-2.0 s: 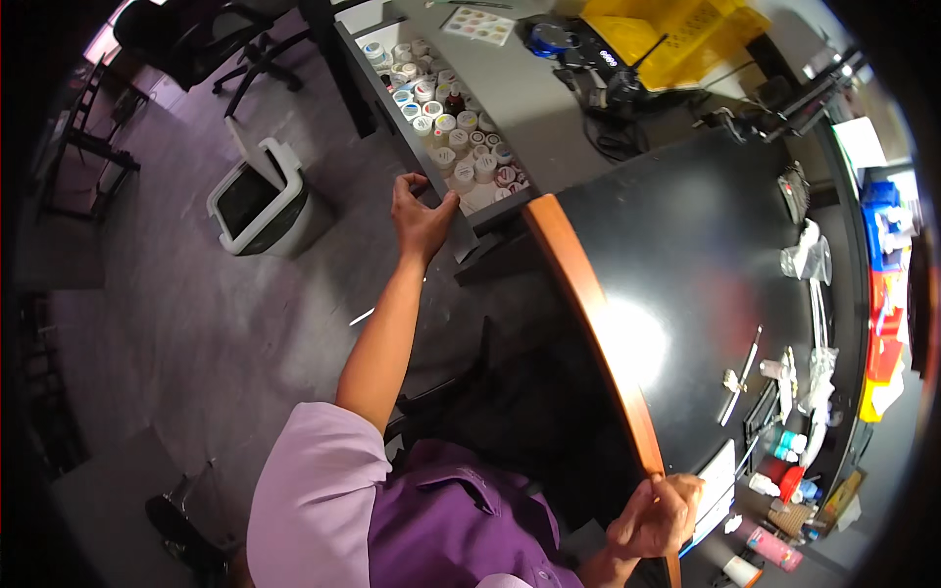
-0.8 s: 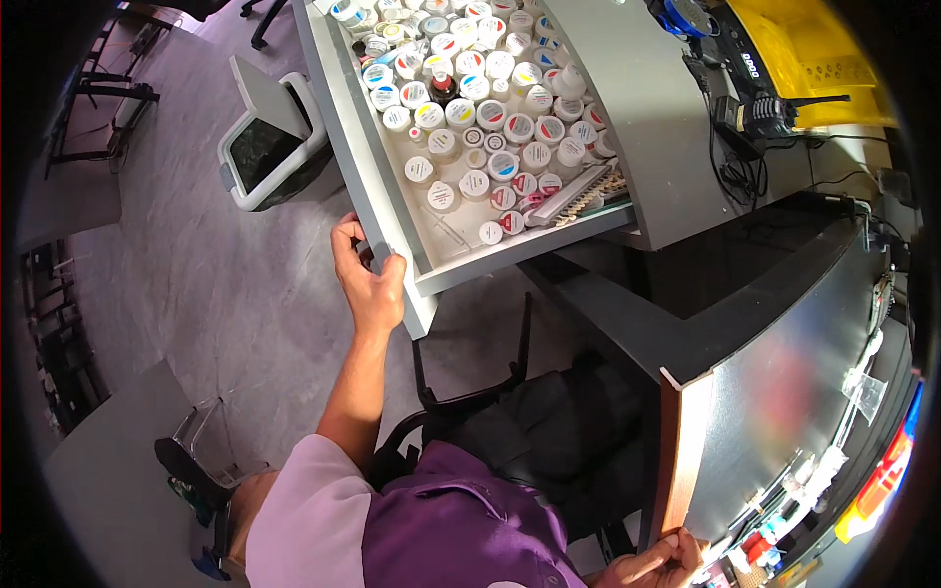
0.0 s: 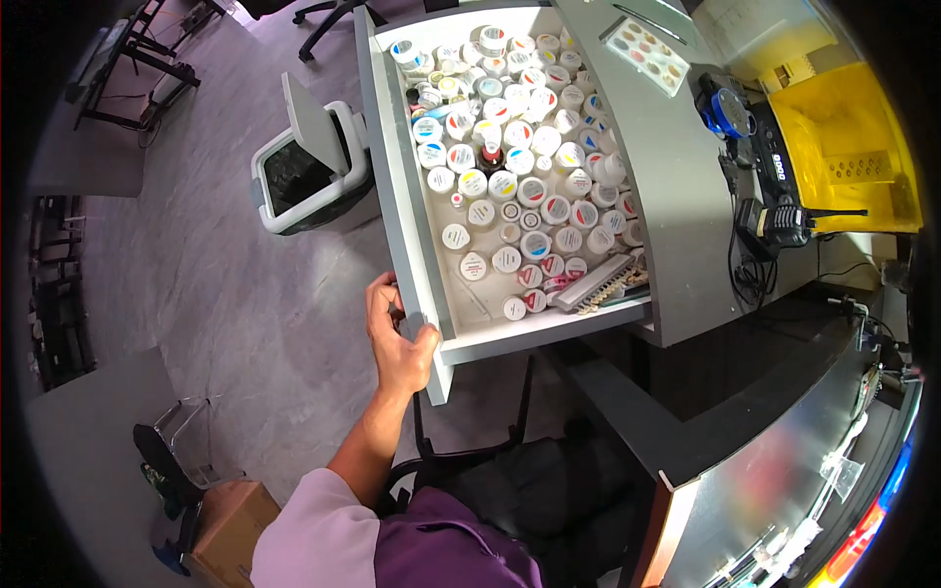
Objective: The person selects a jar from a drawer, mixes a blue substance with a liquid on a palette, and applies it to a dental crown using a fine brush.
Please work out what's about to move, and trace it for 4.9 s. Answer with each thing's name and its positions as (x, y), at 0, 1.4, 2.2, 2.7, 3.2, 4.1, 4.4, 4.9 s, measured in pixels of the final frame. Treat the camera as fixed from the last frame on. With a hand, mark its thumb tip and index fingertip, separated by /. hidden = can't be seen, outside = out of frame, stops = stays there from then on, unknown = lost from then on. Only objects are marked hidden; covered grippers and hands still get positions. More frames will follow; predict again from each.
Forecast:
blue and white syringe: (445, 110) hidden (505, 82) (492, 93) stops
left hand: (421, 326)/(405, 303) (433, 112)/(441, 102) (487, 87)/(493, 74) (449, 101)/(449, 87) (441, 100)/(444, 86) (440, 92)/(432, 81) (436, 59)/(436, 58) (430, 71)/(424, 64)
right hand: outside/(658, 585) (660, 583)/(657, 578) outside/(658, 585) outside/(660, 585) outside outside outside (656, 571)/(657, 570)

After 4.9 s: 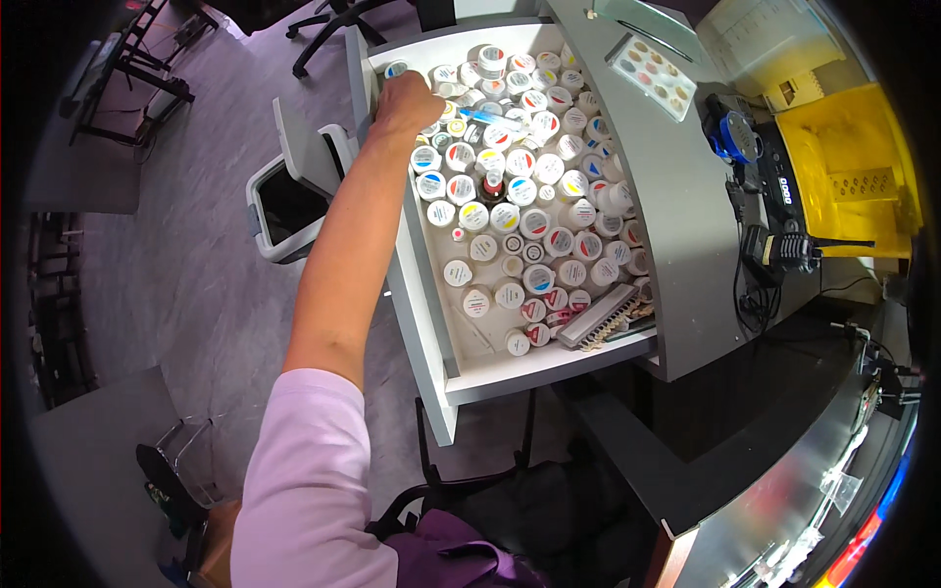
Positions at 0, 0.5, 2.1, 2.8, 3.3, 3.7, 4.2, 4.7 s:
grey drawer of jars: (512, 223) (512, 223) (512, 223) (512, 223) (488, 207) (490, 234) (543, 213) hidden
small jar of blue paste: hidden hidden (491, 111) (432, 76) (431, 127) (431, 182) (432, 268) (492, 302)
white jar lid: hidden hidden (492, 108) hidden hidden hidden (435, 269) (457, 306)
left hand: (428, 94)/(421, 86) (429, 129)/(423, 109) (484, 122)/(492, 96) (445, 82)/(429, 64) (338, 262)/(316, 238) (376, 286)/(352, 260) (463, 274)/(446, 249) (515, 303)/(517, 281)
right hand: outside (660, 585)/(663, 583) (655, 581)/(665, 578) outside outside outside outside outside

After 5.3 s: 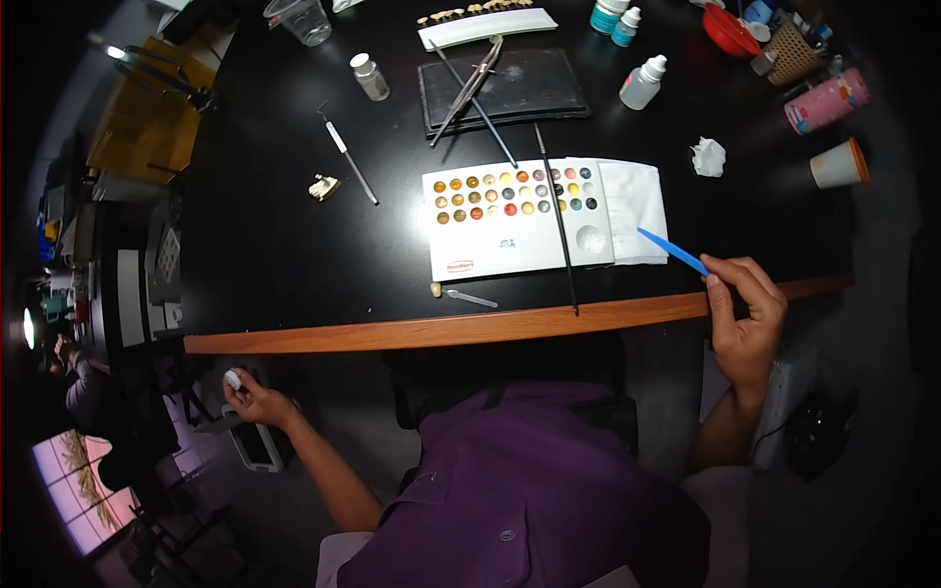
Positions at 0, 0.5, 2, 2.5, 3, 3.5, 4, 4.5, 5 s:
small jar of blue paste: (235, 382) (351, 320) (362, 309) (472, 263) (539, 235) (765, 216) (762, 220) (748, 212) (724, 178)
white jar lid: (232, 379) (347, 319) (359, 306) (488, 253) (558, 226) (775, 214) (770, 220) (758, 210) (738, 173)
blue plastic spatula: (682, 256) (732, 293) (370, 314) (601, 238) (663, 220) (821, 224) (820, 235) (820, 230) (813, 211)
crumpled white tissue: (709, 157) (709, 157) (709, 157) (709, 157) (709, 157) (709, 157) (722, 179) (737, 204) (715, 188)
left hand: (237, 371)/(228, 370) (375, 321)/(324, 293) (379, 303)/(313, 257) (423, 322)/(298, 254) (391, 315)/(301, 252) (447, 305)/(443, 257) (688, 149)/(695, 142) (736, 222)/(745, 196) (722, 204)/(725, 145)
right hand: (716, 273)/(709, 255) (752, 316)/(769, 307) (383, 318)/(381, 302) (502, 282)/(483, 204) (560, 261)/(577, 175) (768, 221)/(786, 195) (769, 235)/(781, 199) (751, 216)/(759, 193) (726, 179)/(738, 163)

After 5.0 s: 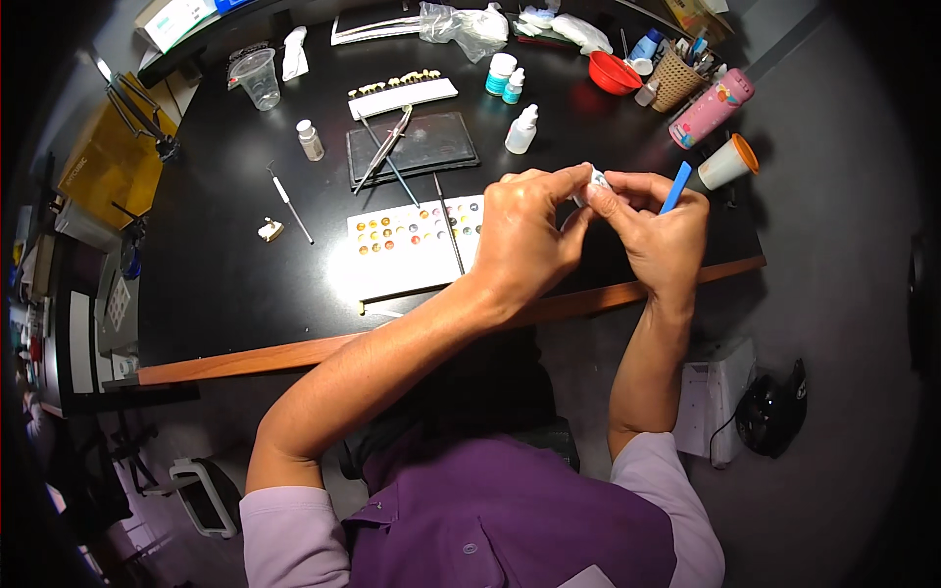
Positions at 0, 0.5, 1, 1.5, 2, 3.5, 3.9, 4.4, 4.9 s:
small jar of blue paste: (588, 188) (548, 206) (511, 205) (483, 220) (477, 224) (366, 296) (372, 300) stops
white jar lid: (600, 182) (558, 202) (518, 197) (484, 212) (475, 216) hidden (531, 235) stops
blue plastic spatula: (673, 193) (644, 200) (601, 184) (571, 198) (542, 188) (505, 236) (465, 279) (455, 294) (454, 300)
crumpled white tissue: (579, 197) (537, 204) (494, 222) (454, 249) (443, 255) hidden hidden hidden hidden
left hand: (590, 209)/(585, 162) (572, 237)/(555, 174) (533, 221)/(517, 179) (498, 235)/(490, 192) (490, 242)/(483, 202) (390, 312)/(361, 265) (394, 318)/(367, 269) stops
right hand: (588, 188)/(600, 175) (568, 213)/(561, 185) (514, 219)/(524, 183) (484, 229)/(485, 191) (481, 232)/(475, 185) (536, 230)/(483, 225) (403, 293)/(409, 276) (394, 300)/(403, 290) (389, 307)/(395, 294)

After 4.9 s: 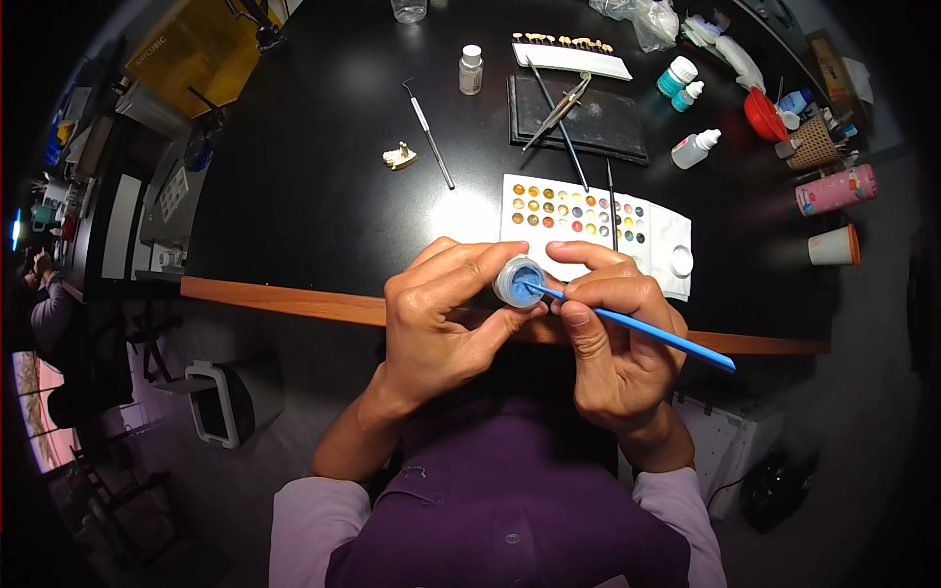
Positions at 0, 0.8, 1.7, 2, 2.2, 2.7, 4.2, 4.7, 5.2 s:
small jar of blue paste: (522, 282) (521, 280) (483, 261) (485, 264) (486, 264) (488, 267) (489, 268) (490, 268) (481, 269)
blue plastic spatula: (632, 322) (645, 306) (626, 319) (600, 338) (599, 337) (609, 341) (613, 333) (602, 343) (736, 304)
left hand: (532, 304)/(528, 247) (532, 305)/(523, 246) (506, 285)/(486, 232) (509, 288)/(487, 233) (509, 288)/(487, 234) (510, 292)/(492, 235) (512, 293)/(494, 237) (511, 293)/(493, 239) (503, 295)/(487, 243)
right hand: (554, 304)/(565, 291) (587, 294)/(589, 281) (597, 299)/(605, 283) (580, 320)/(586, 300) (579, 323)/(585, 300) (590, 327)/(594, 309) (590, 311)/(598, 290) (579, 327)/(587, 305) (756, 303)/(723, 267)

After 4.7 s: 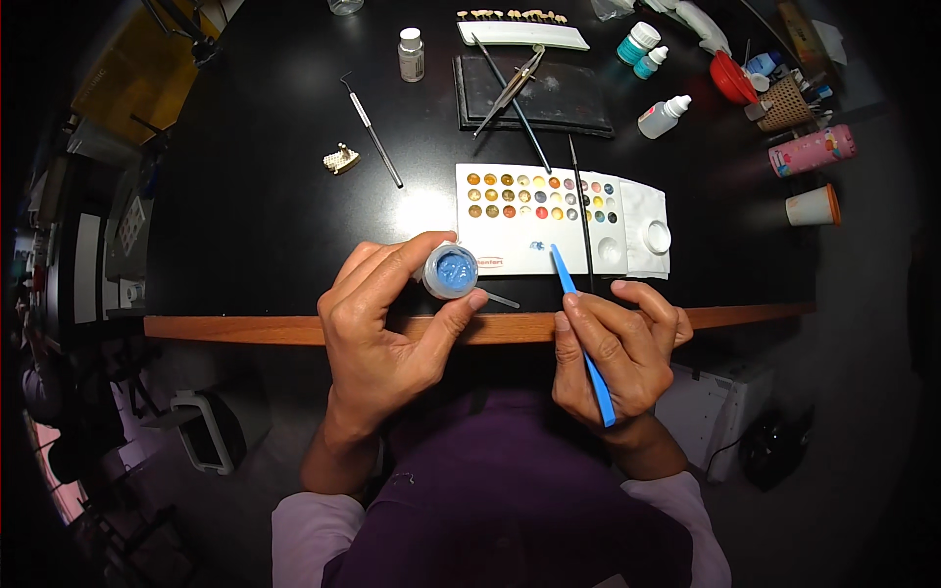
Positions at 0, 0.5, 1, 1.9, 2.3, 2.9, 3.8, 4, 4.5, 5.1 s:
small jar of blue paste: (451, 270) (442, 273) (450, 273) (450, 275) (452, 275) (445, 275) (476, 276) (466, 279) (458, 285) (451, 279)
white jar lid: (657, 237) (657, 237) (657, 237) (657, 237) (657, 237) (657, 237) (502, 283) (466, 290) (459, 277) (441, 281)
blue plastic spatula: (582, 337) (722, 280) (654, 306) (562, 328) (582, 331) (716, 272) (562, 248) (535, 252) (523, 257) (507, 249)
left hand: (478, 294)/(452, 238) (469, 297)/(445, 243) (475, 295)/(451, 241) (479, 300)/(453, 244) (480, 297)/(452, 244) (470, 298)/(447, 246) (476, 297)/(458, 246) (472, 304)/(459, 250) (471, 303)/(457, 250) (454, 300)/(446, 243)
right hand: (556, 321)/(562, 297) (744, 278)/(706, 242) (643, 301)/(646, 285) (551, 345)/(554, 320) (567, 334)/(573, 313) (689, 256)/(690, 249) (512, 305)/(540, 271) (499, 303)/(510, 273) (471, 291)/(505, 273) (439, 294)/(478, 272)

